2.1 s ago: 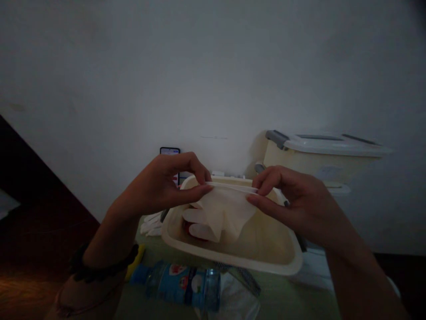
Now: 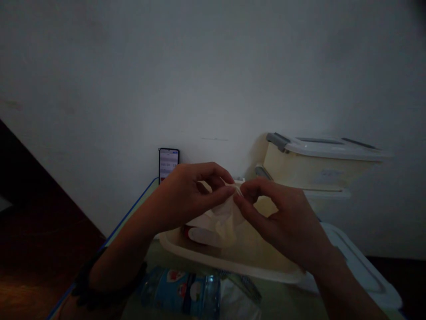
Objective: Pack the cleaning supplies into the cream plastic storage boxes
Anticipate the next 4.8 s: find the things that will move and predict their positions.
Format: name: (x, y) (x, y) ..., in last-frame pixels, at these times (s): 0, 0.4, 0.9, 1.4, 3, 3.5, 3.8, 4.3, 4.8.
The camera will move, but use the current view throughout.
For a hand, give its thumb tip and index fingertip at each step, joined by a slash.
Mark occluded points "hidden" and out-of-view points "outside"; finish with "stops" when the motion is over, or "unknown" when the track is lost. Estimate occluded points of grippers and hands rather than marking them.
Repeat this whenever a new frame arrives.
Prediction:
white latex glove: (224, 218) (229, 218) (229, 220) (228, 223) (251, 198) (257, 189) (248, 184) (254, 181) (253, 193)
left hand: (234, 192)/(233, 191) (235, 198)/(232, 192) (224, 200)/(232, 198) (223, 202)/(228, 203) (254, 223)/(251, 205) (231, 224)/(237, 207) (212, 219)/(215, 216) (212, 192)/(213, 193) (214, 191)/(218, 188)
right hand: (238, 198)/(240, 204) (239, 198)/(239, 204) (238, 198)/(241, 207) (236, 201)/(237, 206) (272, 180)/(276, 174) (317, 152)/(325, 147) (307, 155)/(315, 149) (309, 155)/(318, 153) (300, 157)/(307, 154)

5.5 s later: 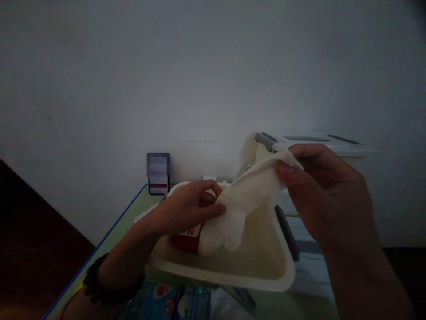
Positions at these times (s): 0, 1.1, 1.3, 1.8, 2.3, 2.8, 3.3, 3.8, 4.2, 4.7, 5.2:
white latex glove: (244, 196) (217, 215) (217, 212) (222, 198) (221, 197) (222, 190) (221, 194) (217, 199) (212, 203) (208, 199) (203, 199)
left hand: (228, 209)/(225, 205) (218, 191)/(216, 189) (221, 191)/(223, 184) (223, 206)/(216, 197) (224, 208)/(222, 204) (221, 199)/(222, 199) (221, 209)/(222, 206) (220, 202)/(220, 208) (211, 192)/(213, 202) (206, 188)/(214, 198) (212, 193)/(216, 203)
right hand: (275, 166)/(282, 158) (227, 192)/(230, 194) (232, 186)/(235, 191) (239, 176)/(241, 180) (227, 189)/(228, 188) (229, 181)/(231, 182) (230, 181)/(234, 179) (228, 192)/(232, 184) (229, 201)/(227, 195) (224, 208)/(217, 207) (219, 211)/(208, 210)

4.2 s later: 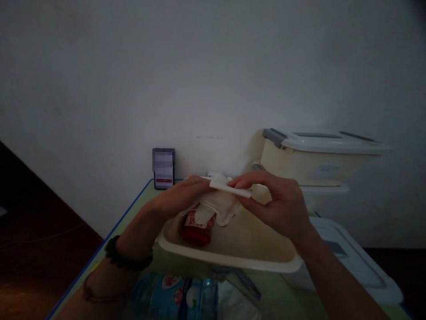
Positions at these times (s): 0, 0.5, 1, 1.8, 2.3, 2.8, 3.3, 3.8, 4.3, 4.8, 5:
white latex glove: (220, 198) (216, 195) (212, 195) (233, 184) (232, 195) (227, 204) (217, 194) (217, 199) (222, 194) (228, 198) (236, 196)
left hand: (220, 187)/(221, 198) (214, 184)/(221, 194) (220, 188)/(224, 198) (227, 193)/(235, 195) (220, 189)/(212, 178) (224, 189)/(220, 186) (225, 179)/(216, 185) (231, 181)/(215, 188) (227, 175)/(212, 187) (234, 190)/(220, 191) (236, 221)/(230, 197)
right hand: (238, 196)/(237, 190) (233, 203)/(227, 202) (228, 206)/(217, 205) (252, 169)/(257, 161) (244, 177)/(257, 171) (235, 185)/(240, 176) (227, 204)/(227, 168) (236, 184)/(238, 175) (261, 171)/(252, 181) (259, 177)/(256, 170) (273, 171)/(272, 164)

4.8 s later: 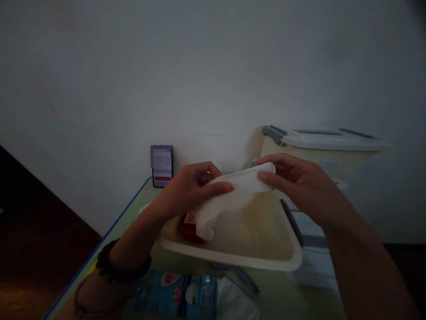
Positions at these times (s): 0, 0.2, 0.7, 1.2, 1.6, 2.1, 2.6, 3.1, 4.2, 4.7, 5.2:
white latex glove: (227, 196) (235, 193) (249, 193) (246, 179) (239, 191) (226, 195) (216, 196) (226, 197) (226, 194) (220, 200) (222, 199)
left hand: (234, 187)/(219, 189) (235, 219)/(229, 195) (232, 225)/(227, 216) (223, 219)/(230, 194) (224, 216)/(228, 205) (228, 193)/(233, 189) (225, 183)/(231, 171) (225, 177)/(229, 180) (221, 166)/(226, 186) (226, 184)/(221, 187) (230, 188)/(224, 188)
right hand: (258, 175)/(255, 167) (273, 168)/(272, 161) (287, 162)/(278, 159) (296, 139)/(290, 138) (277, 151)/(276, 144) (249, 176)/(255, 173) (231, 194)/(224, 196) (242, 176)/(241, 175) (240, 191)/(243, 169) (239, 187)/(240, 183) (239, 188)/(238, 184)

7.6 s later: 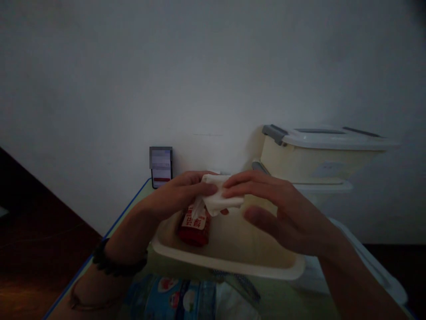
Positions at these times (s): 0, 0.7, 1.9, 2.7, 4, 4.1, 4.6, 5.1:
white latex glove: (217, 196) (225, 203) (227, 201) (225, 220) (225, 213) stops
white latex glove: (234, 303) (234, 303) (234, 303) (234, 303) (234, 303) (234, 303) outside (246, 251)
left hand: (220, 191)/(227, 188) (227, 194)/(232, 198) (228, 195)/(226, 198) (194, 189)/(192, 179) (194, 177)/(190, 179) (193, 177)/(190, 179) (193, 184)/(193, 172) (193, 180)/(195, 173)
right hand: (238, 207)/(222, 197) (229, 203)/(228, 195) (227, 203)/(228, 192) (229, 221)/(235, 220) (243, 312)/(244, 314) outside (241, 299)/(240, 300) (254, 193)/(256, 199)

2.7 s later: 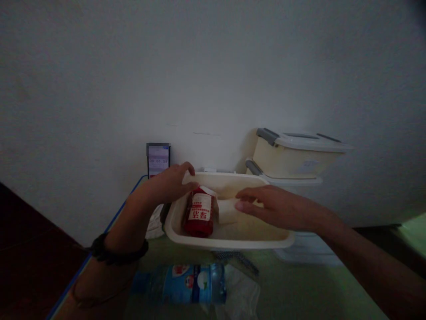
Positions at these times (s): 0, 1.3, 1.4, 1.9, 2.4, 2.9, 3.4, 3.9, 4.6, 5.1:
white latex glove: (238, 292) (238, 292) (238, 292) (231, 308) (255, 230) (250, 183) (254, 173) (239, 181) (239, 184) (248, 176)
left hand: (200, 184)/(195, 175) (197, 173)/(191, 175) (197, 173)/(191, 175) (197, 180)/(194, 169) (197, 176)/(197, 170) (229, 162)/(231, 157) (256, 162)/(255, 148) (245, 159)/(240, 164) (241, 154)/(236, 158) (235, 154)/(236, 152)
right hand: (236, 209)/(237, 210) (254, 277)/(253, 280) (250, 312)/(244, 293) (249, 271)/(247, 272) (262, 182)/(262, 187) (262, 150)/(262, 157) (269, 142)/(260, 149) (256, 166)/(255, 154) (249, 167)/(244, 154) (267, 151)/(268, 144)

